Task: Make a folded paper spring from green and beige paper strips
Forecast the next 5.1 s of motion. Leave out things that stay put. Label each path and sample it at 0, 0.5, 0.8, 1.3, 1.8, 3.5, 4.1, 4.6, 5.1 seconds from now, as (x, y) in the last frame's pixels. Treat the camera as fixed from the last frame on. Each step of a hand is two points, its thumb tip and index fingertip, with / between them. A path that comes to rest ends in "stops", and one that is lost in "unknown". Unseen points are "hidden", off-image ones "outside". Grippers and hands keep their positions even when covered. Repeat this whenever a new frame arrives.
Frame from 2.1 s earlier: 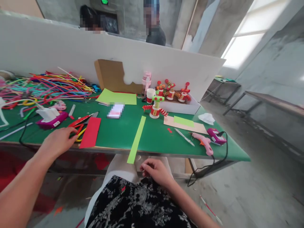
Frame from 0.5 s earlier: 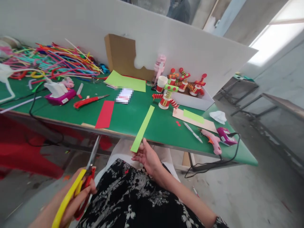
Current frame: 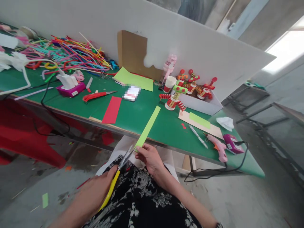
yellow-handled scissors: (118, 171) (121, 169) (122, 169) hidden hidden hidden (122, 167) stops
long green paper strip: (148, 129) (147, 129) (148, 128) (147, 128) (147, 128) (143, 132) (144, 132) (144, 132) (143, 134)
left hand: (107, 186)/(117, 169) (114, 182)/(122, 168) (114, 182)/(122, 167) unknown

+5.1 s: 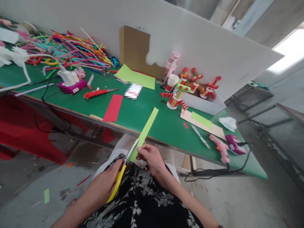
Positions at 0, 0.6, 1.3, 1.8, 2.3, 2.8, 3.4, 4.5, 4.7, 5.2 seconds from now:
right hand: (136, 147)/(139, 151) (135, 148)/(139, 151) (141, 140)/(142, 144) (138, 143)/(140, 148) (138, 143)/(140, 148) (139, 143)/(140, 149) (141, 141)/(142, 144) (137, 145)/(139, 149) stops

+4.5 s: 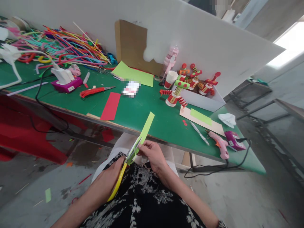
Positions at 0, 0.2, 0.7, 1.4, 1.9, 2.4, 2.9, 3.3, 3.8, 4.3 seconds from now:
right hand: (136, 144)/(138, 147) (136, 144)/(138, 148) (136, 143)/(138, 147) (139, 140)/(139, 144) (139, 140)/(139, 145) (139, 141)/(140, 145) (141, 139)/(140, 143) (139, 140)/(139, 144) (139, 141)/(139, 144) (142, 138)/(142, 142)

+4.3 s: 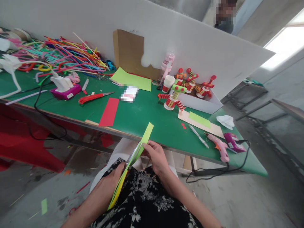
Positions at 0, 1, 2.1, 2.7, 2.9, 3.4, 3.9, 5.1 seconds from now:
left hand: (123, 181)/(128, 166) (124, 177)/(129, 163) stops

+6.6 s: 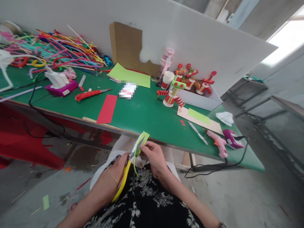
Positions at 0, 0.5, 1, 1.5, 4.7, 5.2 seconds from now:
long green paper strip: (141, 143) (141, 145) (141, 146) (140, 147) (151, 137) (141, 127)
right hand: (138, 144)/(139, 148) (138, 144)/(139, 149) (143, 139)/(143, 143) (139, 143)/(140, 147) (145, 160)/(149, 163) (133, 146)/(134, 149)

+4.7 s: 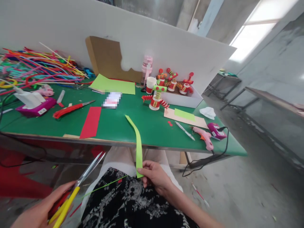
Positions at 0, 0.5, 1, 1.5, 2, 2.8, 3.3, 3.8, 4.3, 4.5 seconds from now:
long green paper strip: (139, 142) (127, 135) (127, 135) (126, 136) (126, 136) (126, 135) (126, 136) (129, 137) stops
right hand: (134, 167)/(140, 169) (120, 155)/(123, 158) (112, 160)/(117, 160) (111, 163)/(115, 163) (112, 162)/(116, 163) (113, 161)/(116, 162) (115, 159)/(117, 159) (116, 156)/(118, 158) stops

